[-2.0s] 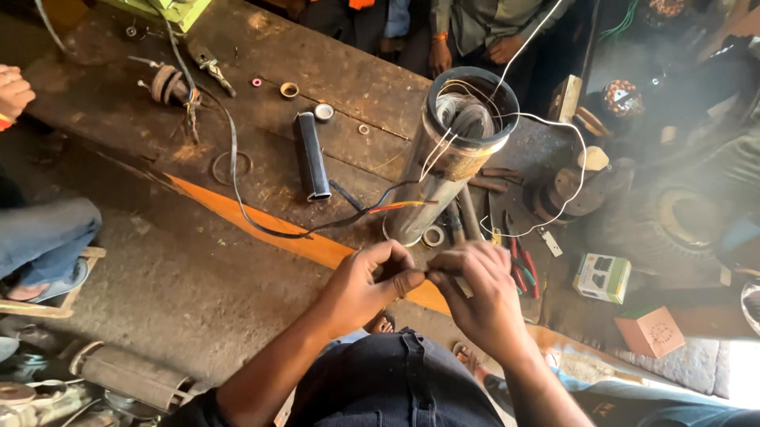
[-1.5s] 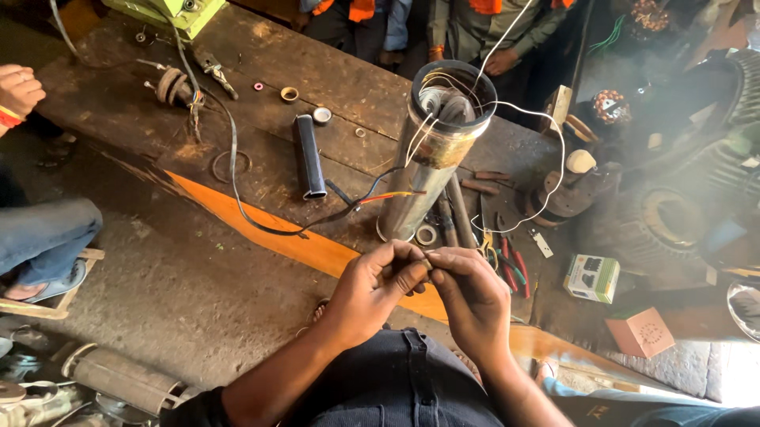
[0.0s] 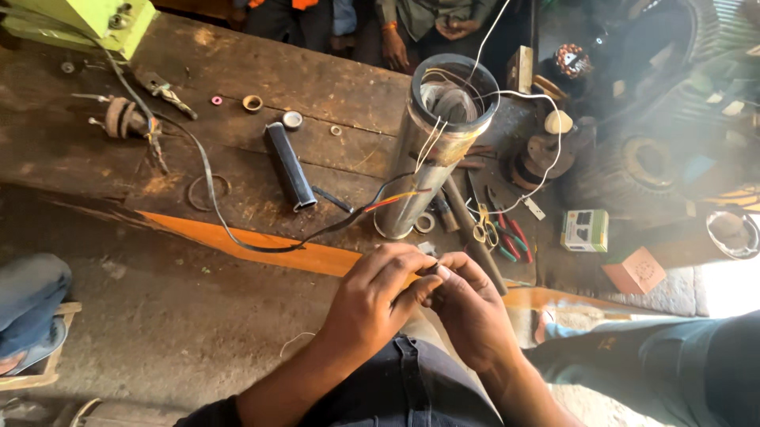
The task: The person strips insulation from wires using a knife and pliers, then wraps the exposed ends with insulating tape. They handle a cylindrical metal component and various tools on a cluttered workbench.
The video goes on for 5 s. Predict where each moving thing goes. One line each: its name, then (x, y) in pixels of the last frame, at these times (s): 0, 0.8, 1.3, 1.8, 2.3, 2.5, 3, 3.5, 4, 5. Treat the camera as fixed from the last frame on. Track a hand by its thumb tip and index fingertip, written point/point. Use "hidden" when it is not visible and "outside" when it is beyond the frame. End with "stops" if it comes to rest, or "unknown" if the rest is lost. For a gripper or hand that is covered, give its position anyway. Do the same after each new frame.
black rubber tape strip: (432, 268) (409, 282) (439, 269) (426, 250) (385, 205) (386, 204) (404, 198) (353, 146) (368, 192) (382, 212)
long dark flat power cable: (214, 199) (214, 199) (214, 199) (201, 197) (187, 211) (203, 201) (200, 201) (193, 208) (187, 214) (190, 214)
left hand: (435, 284)/(425, 261) (405, 277)/(402, 266) (427, 199)/(416, 155) (387, 216)/(373, 176) (367, 219)/(369, 196) (368, 219)/(374, 198) (370, 223)/(377, 209) (373, 217)/(371, 205) (377, 214)/(368, 200) (382, 211)/(391, 204)
right hand: (449, 272)/(441, 270) (451, 284)/(451, 266) (447, 273)/(444, 263) (435, 257)/(432, 246) (385, 217)/(382, 215) (389, 217)/(385, 213) (409, 196)/(409, 192) (383, 177)/(384, 168) (386, 196)/(372, 169) (402, 198)/(384, 179)

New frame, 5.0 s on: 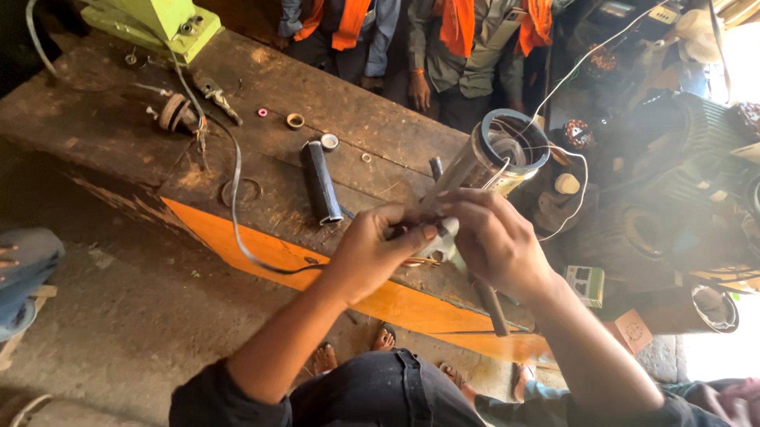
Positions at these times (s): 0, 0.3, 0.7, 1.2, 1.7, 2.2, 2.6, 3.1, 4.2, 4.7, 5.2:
black rubber tape strip: (439, 231) (434, 230) (423, 182) (437, 264) (413, 197) (442, 225) (419, 218) (447, 227) (448, 229) (465, 270) (444, 221)
long dark flat power cable: (234, 211) (243, 211) (241, 207) (248, 212) (235, 226) (255, 240) (252, 262) (264, 252) (276, 250) (275, 241) (264, 251)
left hand: (435, 232)/(440, 228) (426, 233)/(429, 220) (438, 231)/(441, 214) (430, 233)/(433, 223) (435, 229)/(425, 216) (437, 250)/(435, 236) (438, 241)/(432, 222) (442, 258)/(436, 248) (456, 261)/(449, 245) (444, 258)/(449, 246) (446, 248)/(448, 230)
right hand: (457, 222)/(449, 202) (446, 232)/(443, 235) (440, 199)/(437, 183) (451, 230)/(449, 236) (451, 213)/(446, 195) (453, 225)/(446, 211) (453, 222)/(442, 204) (453, 228)/(450, 214) (438, 217)/(442, 205) (464, 253)/(468, 255) (440, 204)/(437, 194)

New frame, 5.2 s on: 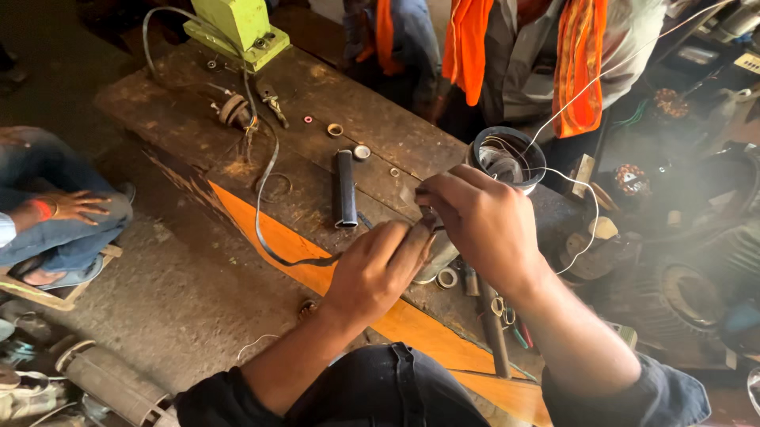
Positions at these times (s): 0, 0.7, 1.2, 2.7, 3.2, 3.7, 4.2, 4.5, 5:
black rubber tape strip: (430, 216) (435, 217) (434, 227) (434, 201) (447, 238) (453, 234) (450, 231) (446, 232) (439, 210)
long dark flat power cable: (258, 204) (262, 202) (265, 198) (289, 184) (326, 171) (320, 175) (308, 183) (298, 185) (298, 185)
left hand: (426, 240)/(428, 222) (425, 243)/(426, 230) (435, 246)/(437, 232) (437, 231)/(438, 213) (438, 237)/(432, 202) (438, 236)/(438, 224) (437, 239)/(436, 224) (433, 240)/(421, 217) (439, 245)/(433, 227)
right hand: (428, 199)/(426, 189) (440, 206)/(436, 192) (449, 237)/(444, 224) (441, 191)/(439, 180) (454, 238)/(463, 251) (477, 257)/(468, 243) (472, 263)/(450, 239) (482, 266)/(458, 239) (455, 203)/(448, 182)

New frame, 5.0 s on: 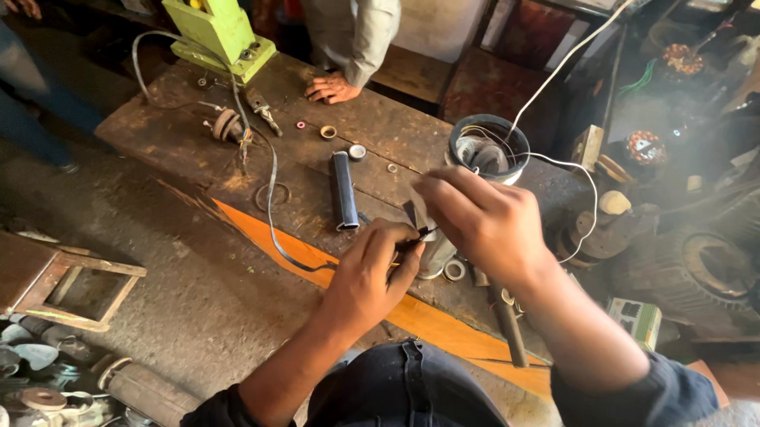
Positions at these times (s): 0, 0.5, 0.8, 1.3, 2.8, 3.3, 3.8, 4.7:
black rubber tape strip: (414, 215) (422, 235) (422, 235) (425, 225) (419, 212) (423, 230) (422, 217) (425, 215)
long dark flat power cable: (270, 208) (262, 211) (256, 213) (254, 214) (263, 207) (263, 215) stops
left hand: (421, 249)/(411, 232) (417, 244)/(422, 235) (414, 242)/(413, 228) (420, 244)/(413, 229) (422, 241)/(417, 233) (415, 241)/(429, 233) (420, 239)/(413, 226) (431, 237)/(414, 239)
right hand: (432, 205)/(419, 185) (439, 251)/(431, 244) (436, 235)/(435, 235) (435, 217)/(419, 195) (440, 199)/(422, 187) (442, 242)/(435, 231) (425, 196)/(419, 190) (431, 197)/(421, 190)

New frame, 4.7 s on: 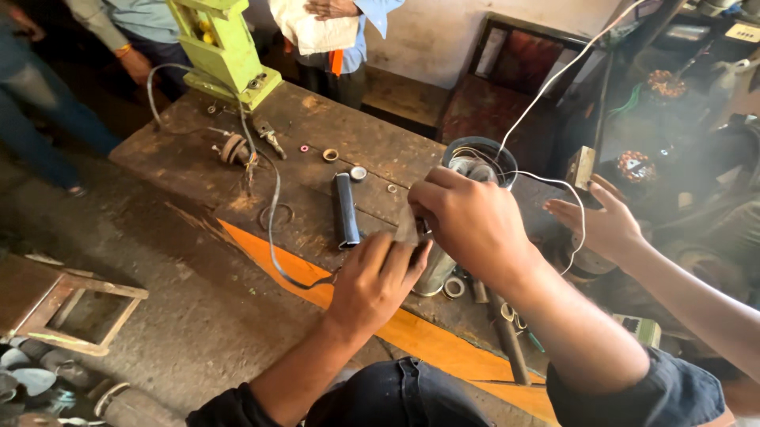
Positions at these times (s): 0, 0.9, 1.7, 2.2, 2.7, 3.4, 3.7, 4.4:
black rubber tape strip: (422, 225) hidden (417, 231) (414, 219) (418, 224) (418, 233) (406, 235) (407, 219)
left hand: (428, 247)/(411, 248) (413, 229)/(414, 227) (412, 237)/(419, 226) (413, 233)/(407, 223) (408, 242)/(406, 232) (418, 255)/(414, 240) (408, 247)/(405, 237) (409, 234)/(404, 229)
right hand: (427, 208)/(418, 201) (463, 299)/(460, 283) (434, 244)/(420, 234) (427, 217)/(412, 199) (439, 230)/(428, 217) (436, 223)/(413, 199) (440, 255)/(417, 234) (419, 223)/(408, 206)

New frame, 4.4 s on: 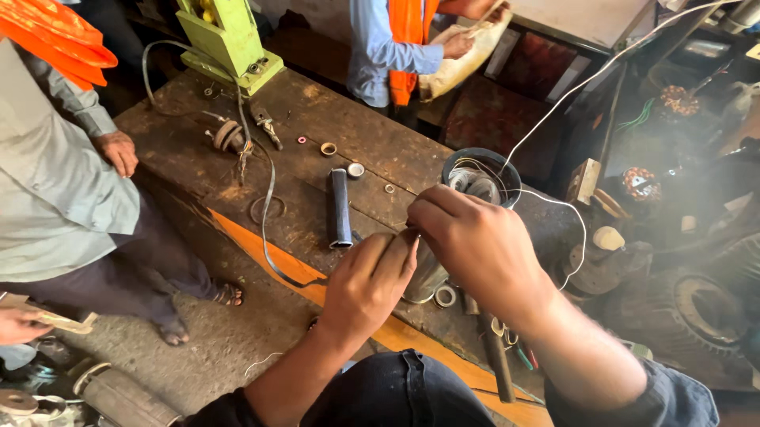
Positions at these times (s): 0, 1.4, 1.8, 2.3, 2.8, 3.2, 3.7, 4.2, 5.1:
black insulating tape roll: (444, 295) (444, 295) (444, 295) (444, 295) (444, 295) (444, 295) (455, 294) (434, 292) (379, 261)
black rubber tape strip: (413, 229) (422, 242) (421, 235) (431, 237) hidden hidden hidden hidden hidden
long dark flat power cable: (264, 221) (270, 217) (273, 212) (287, 207) (297, 202) (288, 198) (285, 199) (274, 206) (244, 194)
left hand: (414, 245)/(409, 240) (416, 256)/(411, 245) (423, 249)/(418, 241) (424, 237)/(426, 239) (438, 220)/(428, 233) (409, 261)/(403, 227) (386, 274)/(382, 255) (421, 301)/(422, 281) (370, 282)/(376, 249)
right hand: (425, 235)/(416, 216) (447, 257)/(432, 238) (442, 243)/(428, 222) (434, 250)/(437, 229) (414, 299)/(415, 302) (436, 335)/(430, 330) (458, 306)/(454, 298) (426, 327)/(441, 309) (387, 292)/(408, 289)

